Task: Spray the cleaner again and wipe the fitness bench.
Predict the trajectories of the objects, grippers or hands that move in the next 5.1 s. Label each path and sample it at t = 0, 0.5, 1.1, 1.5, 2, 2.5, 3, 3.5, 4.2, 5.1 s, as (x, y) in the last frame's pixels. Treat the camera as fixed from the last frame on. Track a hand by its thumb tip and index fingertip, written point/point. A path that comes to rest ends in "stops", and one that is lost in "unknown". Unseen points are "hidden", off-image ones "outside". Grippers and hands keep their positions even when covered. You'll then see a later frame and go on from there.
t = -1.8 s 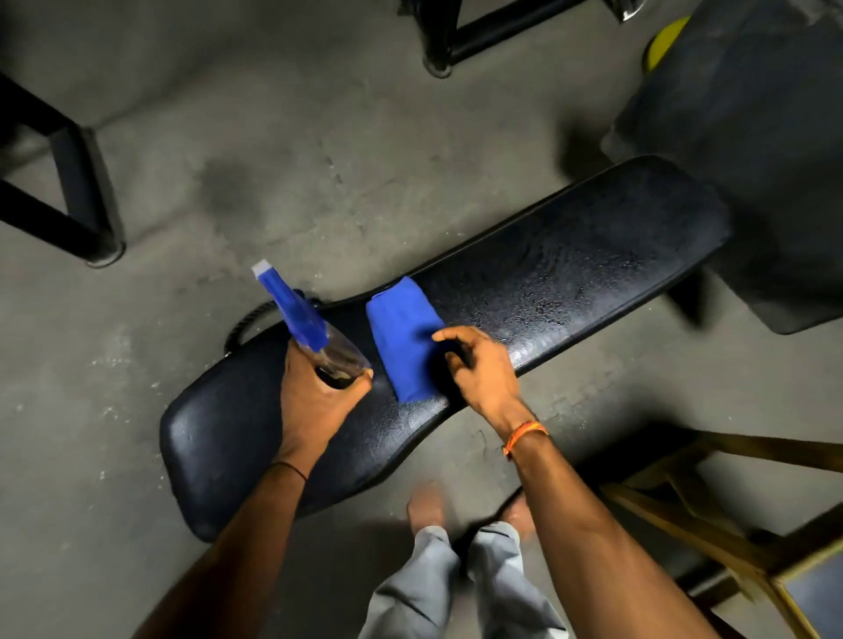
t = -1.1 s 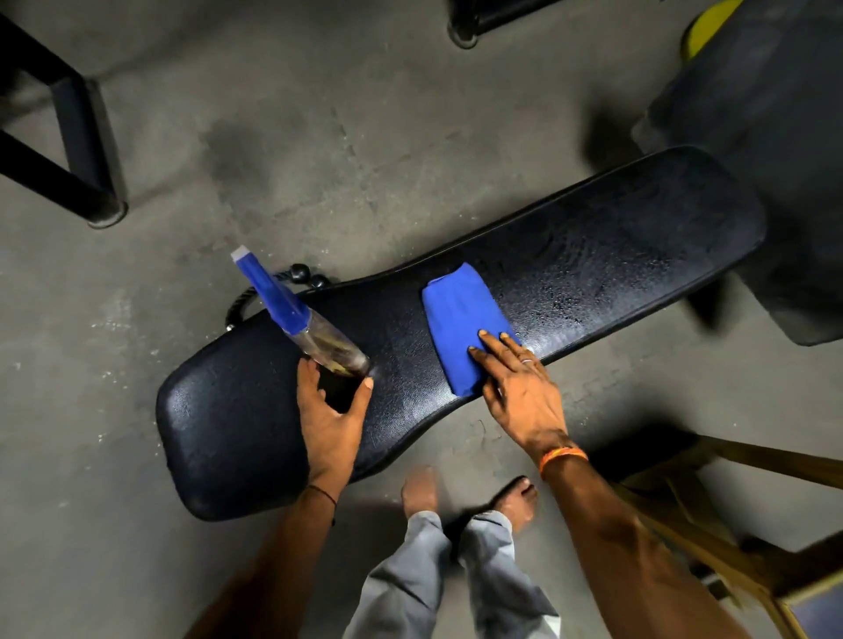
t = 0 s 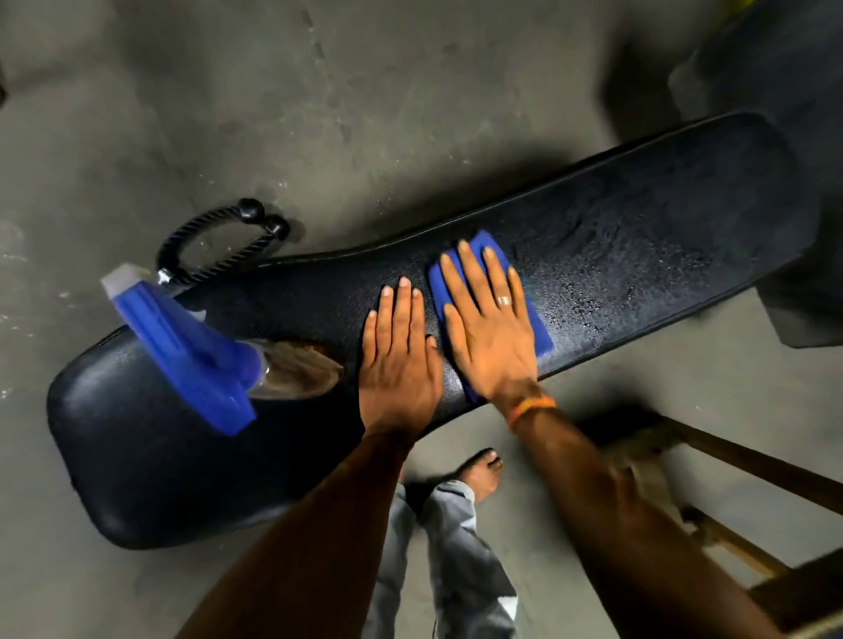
folded blue towel: (490, 314) (515, 320) (575, 315) (593, 295) (606, 291) (628, 267) (672, 230) (654, 206) (699, 257) (753, 204)
left hand: (422, 340)/(404, 292) (424, 341)/(405, 295) (494, 279)/(472, 235) (499, 275)/(473, 232) (495, 278)/(472, 234) (497, 279)/(472, 236) (581, 231)/(553, 187) (581, 231)/(552, 188) (581, 230)/(552, 187) (655, 218)/(640, 168)
right hand: (451, 307)/(452, 257) (480, 307)/(490, 257) (537, 307)/(541, 260) (559, 283)/(570, 236) (570, 280)/(581, 233) (595, 251)/(606, 205) (641, 214)/(651, 170) (620, 193)/(619, 151) (665, 242)/(669, 201) (726, 185)/(742, 145)

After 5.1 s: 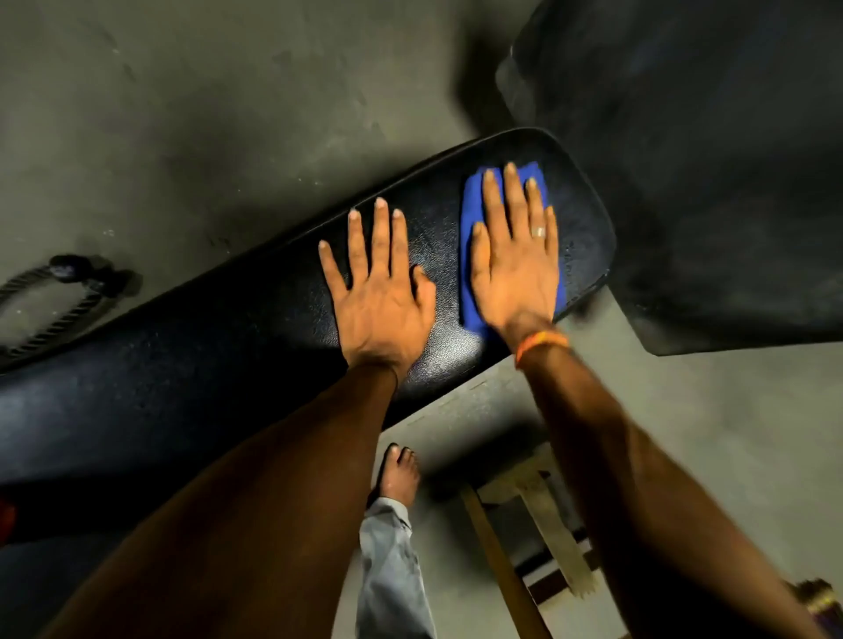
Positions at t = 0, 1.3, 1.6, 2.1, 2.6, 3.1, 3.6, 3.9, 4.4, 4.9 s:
folded blue towel: (512, 246) (565, 259) (528, 222) (504, 256) (479, 242) (488, 220) (483, 261) (478, 260) (430, 307) (405, 331)
left hand: (414, 271)/(386, 214) (413, 270)/(385, 212) (412, 271)/(386, 213) (413, 270)/(386, 213) (411, 270)/(386, 214) (510, 192)/(486, 143) (514, 241)/(511, 189) (507, 242)/(497, 188) (455, 289)/(443, 232) (435, 314)/(414, 258)
right hand: (481, 226)/(497, 175) (552, 230)/(589, 198) (491, 201)/(505, 153) (471, 234)/(494, 186) (546, 183)/(554, 136) (550, 182)/(553, 137) (549, 183)/(553, 138) (544, 189)/(545, 141) (511, 224)/(516, 172) (506, 229)/(517, 178)

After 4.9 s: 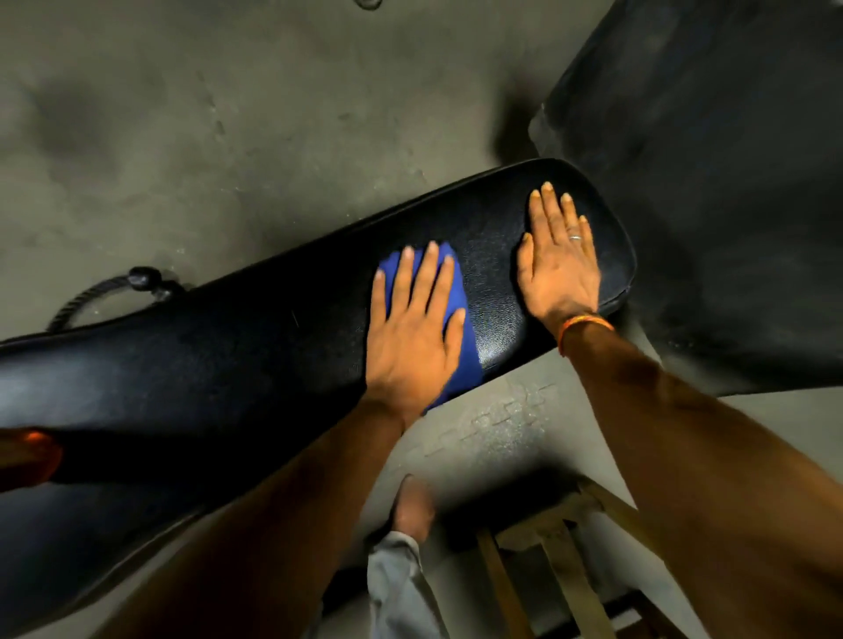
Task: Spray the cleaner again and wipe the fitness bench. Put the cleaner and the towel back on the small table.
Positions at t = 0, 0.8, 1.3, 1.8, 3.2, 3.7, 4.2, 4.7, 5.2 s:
clear spray bottle with blue nozzle: (24, 458) (24, 458) (24, 458) (24, 458) (24, 458) (24, 458) (24, 458) outside outside
folded blue towel: (427, 325) (364, 328) (308, 335) (253, 317) (154, 392) (164, 446) (151, 454) (155, 504) outside
left hand: (455, 309)/(439, 257) (388, 304)/(376, 255) (333, 315)/(322, 264) (265, 287)/(244, 245) (168, 372)/(142, 324) (177, 436)/(150, 383) (21, 551)/outside outside outside
right hand: (526, 238)/(539, 196) (448, 281)/(477, 238) (404, 298)/(427, 247) (348, 323)/(357, 271) (289, 360)/(314, 310) (258, 384)/(282, 330) (128, 494)/(198, 423) (126, 548)/(156, 493) outside

